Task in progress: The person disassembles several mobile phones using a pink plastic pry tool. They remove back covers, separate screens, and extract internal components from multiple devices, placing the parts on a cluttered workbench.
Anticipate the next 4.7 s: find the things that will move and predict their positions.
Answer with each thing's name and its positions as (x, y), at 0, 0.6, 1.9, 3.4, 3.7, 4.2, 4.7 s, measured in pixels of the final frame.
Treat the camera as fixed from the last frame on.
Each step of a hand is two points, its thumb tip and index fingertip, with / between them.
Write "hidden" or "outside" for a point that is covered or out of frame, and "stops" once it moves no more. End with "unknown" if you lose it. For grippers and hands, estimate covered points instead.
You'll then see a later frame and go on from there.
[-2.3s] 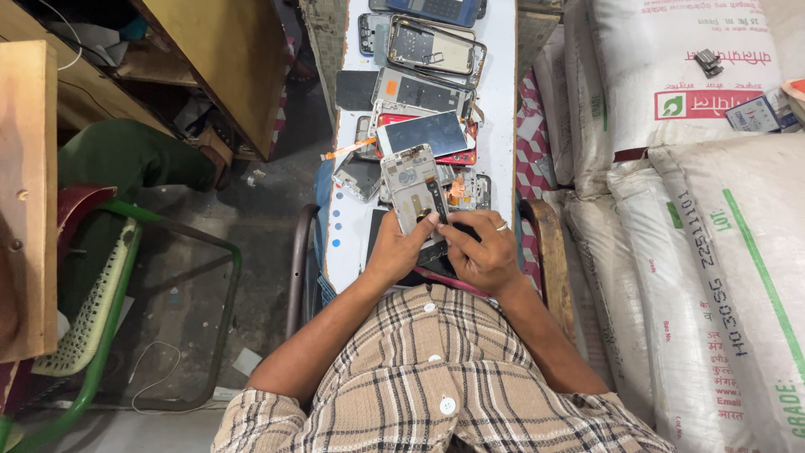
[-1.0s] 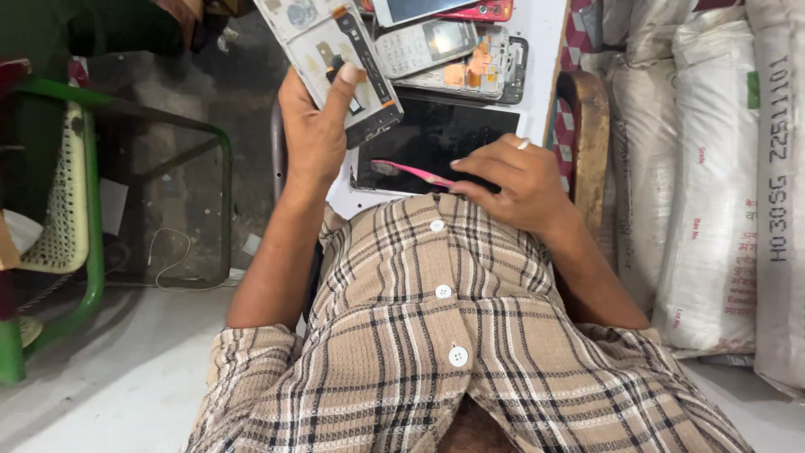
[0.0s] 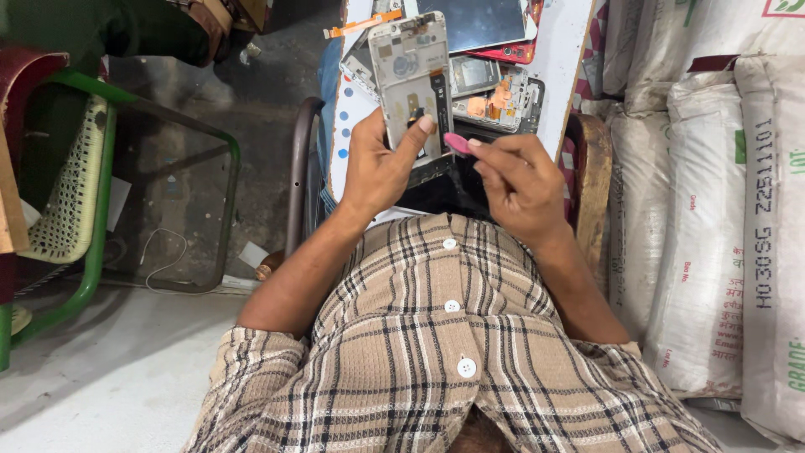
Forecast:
silver phone display frame: (414, 96) (421, 107) (452, 113) (445, 139) stops
pink toothbrush: (484, 154) (476, 160) (525, 130) (520, 133) (517, 134) stops
left hand: (427, 121)/(431, 113) (429, 126)/(439, 123) (464, 140)/(472, 126) (453, 149)/(450, 118) (454, 150)/(453, 119) (457, 154)/(461, 131) (457, 156)/(461, 132)
right hand: (479, 161)/(477, 142) (478, 165)/(463, 143) (482, 139)/(502, 102) (469, 149)/(479, 109) (467, 149)/(476, 109) stops

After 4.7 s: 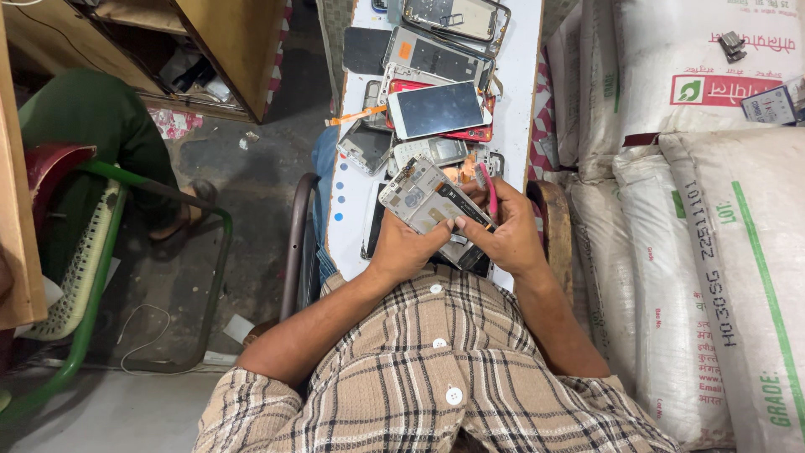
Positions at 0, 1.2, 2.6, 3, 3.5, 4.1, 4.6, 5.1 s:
pink toothbrush: (493, 205) (490, 210) (494, 207) (494, 208) (488, 217) (477, 222) stops

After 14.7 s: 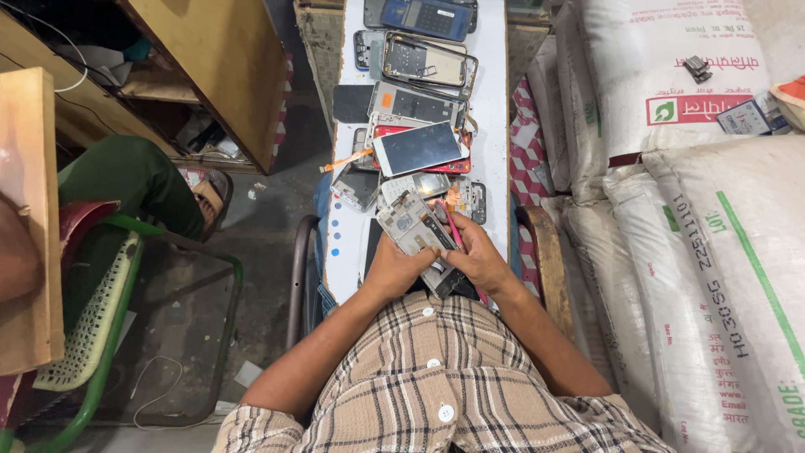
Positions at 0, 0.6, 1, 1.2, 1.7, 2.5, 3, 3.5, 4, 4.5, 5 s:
left hand: (435, 249)/(437, 224) (437, 249)/(439, 222) (439, 250)/(439, 212) (436, 251)/(437, 214) (433, 248)/(434, 208) (435, 251)/(436, 210) (430, 250)/(430, 206) (430, 251)/(431, 210) (431, 252)/(433, 218) (430, 251)/(433, 222) (430, 253)/(434, 214)

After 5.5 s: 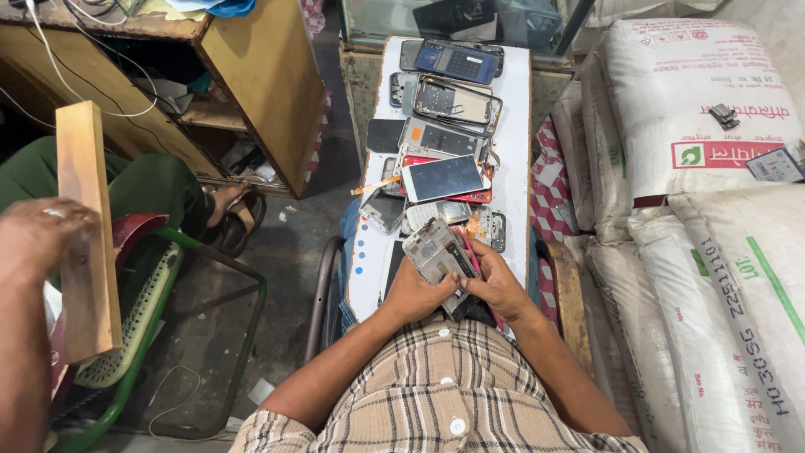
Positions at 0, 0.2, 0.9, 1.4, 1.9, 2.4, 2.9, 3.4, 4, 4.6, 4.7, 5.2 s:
silver phone display frame: (441, 263) (442, 265) (416, 251) (409, 234) (412, 238) (413, 240) (427, 259) (438, 276) (449, 270) (451, 260) (456, 263) (457, 264)
pink toothbrush: (478, 271) (477, 271) (484, 255) (478, 261) (481, 272) (495, 244) (465, 280) (454, 292) (478, 282) (485, 266) stops
left hand: (454, 276)/(457, 243) (454, 277)/(456, 247) (428, 256)/(416, 213) (424, 244)/(415, 202) (425, 246)/(418, 204) (430, 250)/(423, 206) (444, 265)/(441, 224) (433, 249)/(455, 245) (455, 303)/(461, 243) (461, 294)/(463, 235) (458, 286)/(464, 239) (459, 281)/(466, 254)
right hand: (460, 282)/(452, 232) (460, 281)/(452, 233) (486, 251)/(467, 240) (473, 267)/(467, 252) (469, 269)/(452, 258) (483, 245)/(485, 229) (454, 280)/(447, 264) (448, 291)/(446, 277) (459, 285)/(456, 272) (456, 271)/(464, 262) (456, 270)/(464, 264) (459, 263)/(463, 255)

